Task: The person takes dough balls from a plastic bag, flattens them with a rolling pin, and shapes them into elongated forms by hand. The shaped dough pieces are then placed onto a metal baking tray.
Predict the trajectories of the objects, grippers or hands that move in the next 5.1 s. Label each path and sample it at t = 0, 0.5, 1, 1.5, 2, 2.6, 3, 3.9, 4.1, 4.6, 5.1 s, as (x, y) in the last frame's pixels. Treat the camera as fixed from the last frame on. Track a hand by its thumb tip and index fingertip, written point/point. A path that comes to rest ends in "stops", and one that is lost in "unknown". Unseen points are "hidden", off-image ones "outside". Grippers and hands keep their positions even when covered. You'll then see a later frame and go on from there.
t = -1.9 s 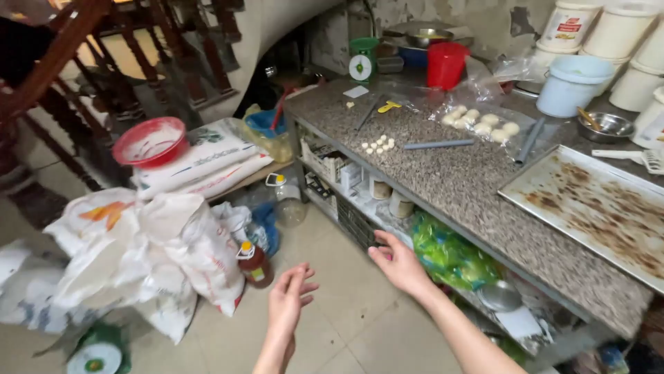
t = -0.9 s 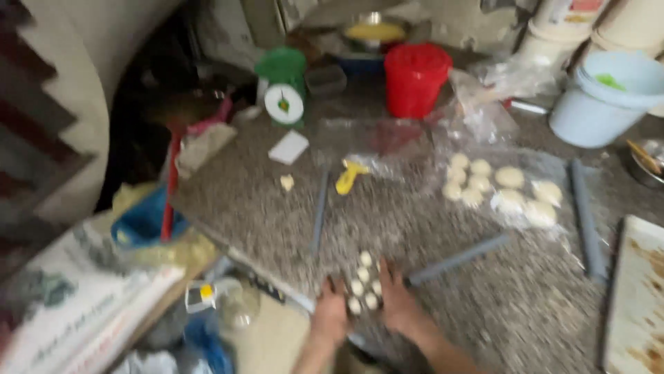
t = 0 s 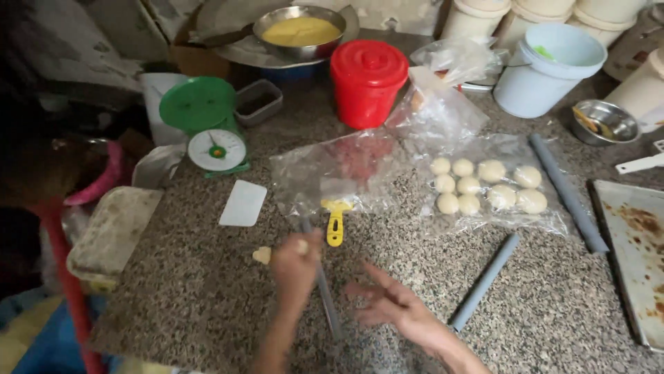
bunch of small dough pieces: (301, 248) (268, 274) (237, 298) stops
yellow-handled scraper: (336, 209) (336, 209) (336, 209) (336, 209) (322, 211) (422, 243) (512, 271) (425, 284) (342, 282) (326, 279) (326, 279)
gray rolling pin: (485, 282) (485, 282) (485, 282) (485, 282) (485, 282) (485, 282) (485, 282) (485, 282) (485, 282) (479, 256) (564, 285)
clear plastic sheet: (493, 185) (493, 185) (493, 185) (487, 179) (497, 170) (501, 173) (519, 154) (528, 173) stops
large dough ball: (531, 201) (531, 201) (531, 201) (531, 201) (531, 201) (531, 201) (531, 201) (558, 274) (544, 287) (535, 280) (546, 292)
left hand: (314, 233)/(313, 252) (283, 267)/(279, 261) (290, 297)/(285, 293) (448, 305)/(437, 295) (325, 250)/(311, 224) unknown
right hand: (375, 300)/(366, 262) (489, 297)/(481, 290) (544, 290)/(531, 290) (533, 215)/(522, 228) (546, 174)/(534, 168) (555, 204)/(550, 194) (554, 145)/(545, 145) (557, 255)/(547, 260) (552, 265)/(536, 266) (550, 260)/(551, 242) (579, 304)/(591, 281)

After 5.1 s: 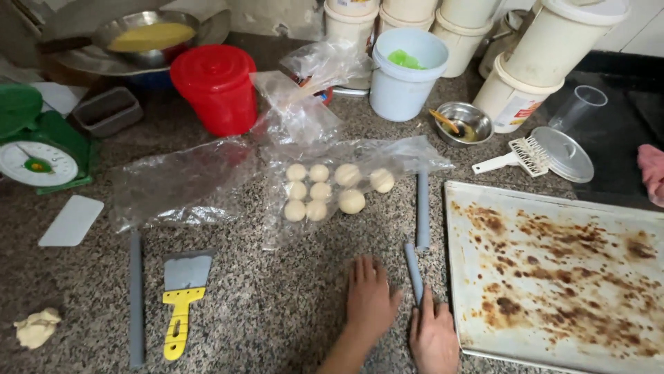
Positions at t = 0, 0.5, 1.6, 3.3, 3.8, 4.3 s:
gray rolling pin: (419, 289) (429, 296) (429, 296) (429, 296) (421, 303) (414, 310)
clear plastic sheet: (342, 181) (342, 181) (342, 181) (280, 179) (280, 169) (286, 182)
large dough ball: (376, 299) (381, 312) (359, 291) (351, 289) stops
left hand: (402, 290)/(378, 259) (395, 326)/(395, 274) (346, 253)/(358, 254) (290, 175)/(281, 159) (317, 198)/(310, 174) (337, 268)/(358, 245)
right hand: (413, 310)/(427, 284) (380, 303)/(378, 280) (361, 293)/(360, 288) (300, 214)/(302, 187) unknown

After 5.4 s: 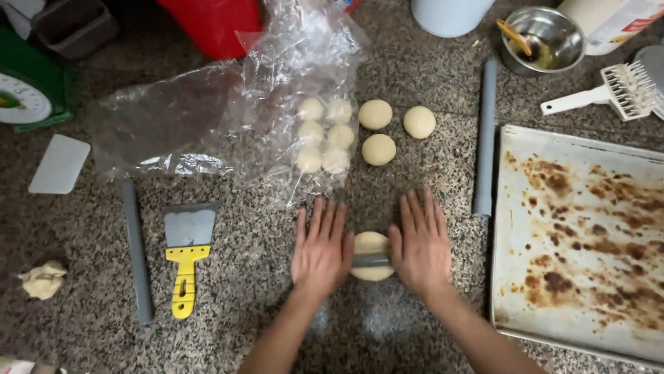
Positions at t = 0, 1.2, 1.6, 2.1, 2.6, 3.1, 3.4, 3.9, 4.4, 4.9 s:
gray rolling pin: (370, 260) (371, 286) (223, 264) stops
large dough ball: (371, 256) (375, 266) (370, 266) (370, 250) (371, 250) (372, 254) (372, 258) (371, 257) (371, 262) (373, 269)
left hand: (353, 232)/(344, 203) (327, 320)/(337, 291) (241, 289)/(214, 255) (368, 282)/(368, 252) (367, 286)/(370, 254) (369, 290)/(371, 260) (375, 295)/(375, 265) (372, 299)/(372, 266) (373, 304)/(373, 271) (372, 312)/(374, 281)
right hand: (390, 226)/(402, 198) (421, 311)/(423, 278) (402, 267)/(404, 242) (372, 286)/(369, 257) (372, 287)/(372, 253) (375, 295)/(373, 261) (378, 295)/(371, 270) (375, 299)/(369, 270) (375, 303)/(370, 275) (378, 314)/(372, 284)

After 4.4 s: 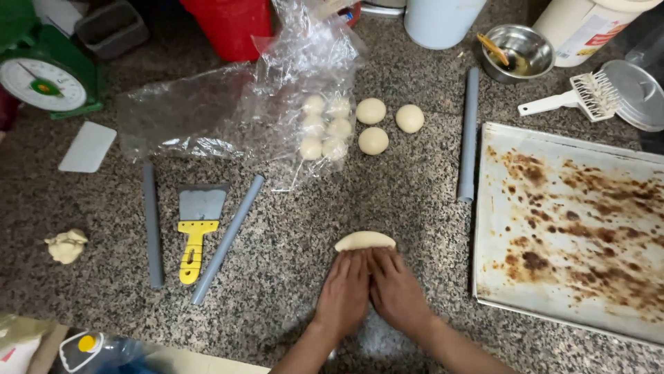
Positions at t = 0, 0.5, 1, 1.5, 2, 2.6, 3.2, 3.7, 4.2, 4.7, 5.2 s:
large dough ball: (365, 242) (366, 249) (365, 252) (365, 260) (374, 276) (373, 268) (374, 250) (372, 268) (373, 289) (374, 309) (378, 321)
left hand: (366, 283)/(367, 253) (365, 290)/(367, 261) (361, 292)/(367, 265) (359, 291)/(365, 262) (363, 300)/(365, 277) (369, 227)/(364, 205) (389, 213)/(389, 191) (391, 241)/(390, 210) (376, 286)/(385, 251) (379, 325)/(381, 283) (379, 346)/(383, 302)
right hand: (367, 278)/(363, 253) (370, 290)/(365, 262) (371, 297)/(368, 267) (378, 285)/(376, 258) (377, 304)/(375, 277) (386, 225)/(391, 207) (388, 214)/(397, 194) (386, 241)/(395, 210) (375, 283)/(382, 251) (372, 320)/(379, 282) (376, 338)/(384, 302)

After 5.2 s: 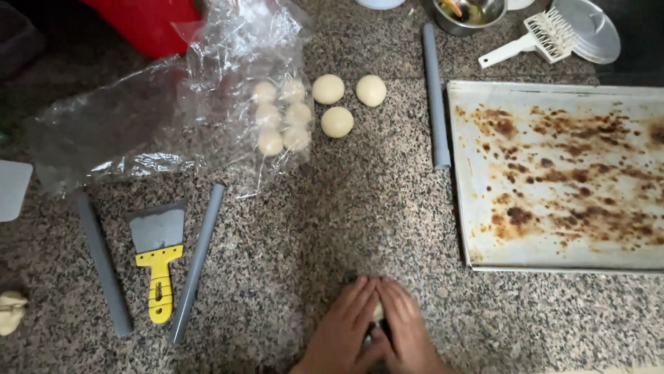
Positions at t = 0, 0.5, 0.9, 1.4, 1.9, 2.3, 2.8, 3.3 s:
large dough ball: (378, 311) (378, 293) (380, 337) (449, 305) (528, 215) (516, 153) (517, 138) (517, 136)
left hand: (384, 338)/(379, 291) (387, 306)/(376, 264) (367, 358)/(372, 310) (445, 328)/(441, 278) (521, 238)/(506, 211) (508, 172)/(502, 154) (517, 151)/(506, 131) (501, 160)/(493, 129)
right hand: (379, 327)/(380, 288) (383, 304)/(380, 263) (385, 347)/(377, 304) (462, 325)/(443, 299) (547, 220)/(527, 206) (521, 165)/(512, 151) (519, 154)/(505, 133) (527, 151)/(523, 117)

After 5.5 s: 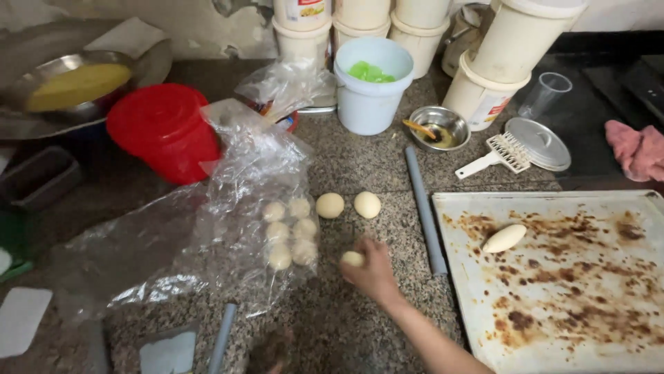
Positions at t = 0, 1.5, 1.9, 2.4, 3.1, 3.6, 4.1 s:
gray rolling pin: (220, 345) (220, 345) (220, 345) (269, 361) (357, 336) outside (363, 356)
large dough ball: (354, 260) (370, 347) (361, 341) (357, 350) (358, 342) (362, 354) (363, 356)
left hand: (292, 359)/(289, 343) (355, 305)/(363, 307) (368, 373)/(372, 343) outside (331, 296)/(325, 276) outside/(343, 365) (338, 331)/(324, 312)
right hand: (339, 262)/(351, 250) (374, 337)/(367, 333) (417, 313)/(400, 310) (387, 341)/(386, 303) (364, 284)/(368, 273) outside/(389, 343) (369, 314)/(372, 296)

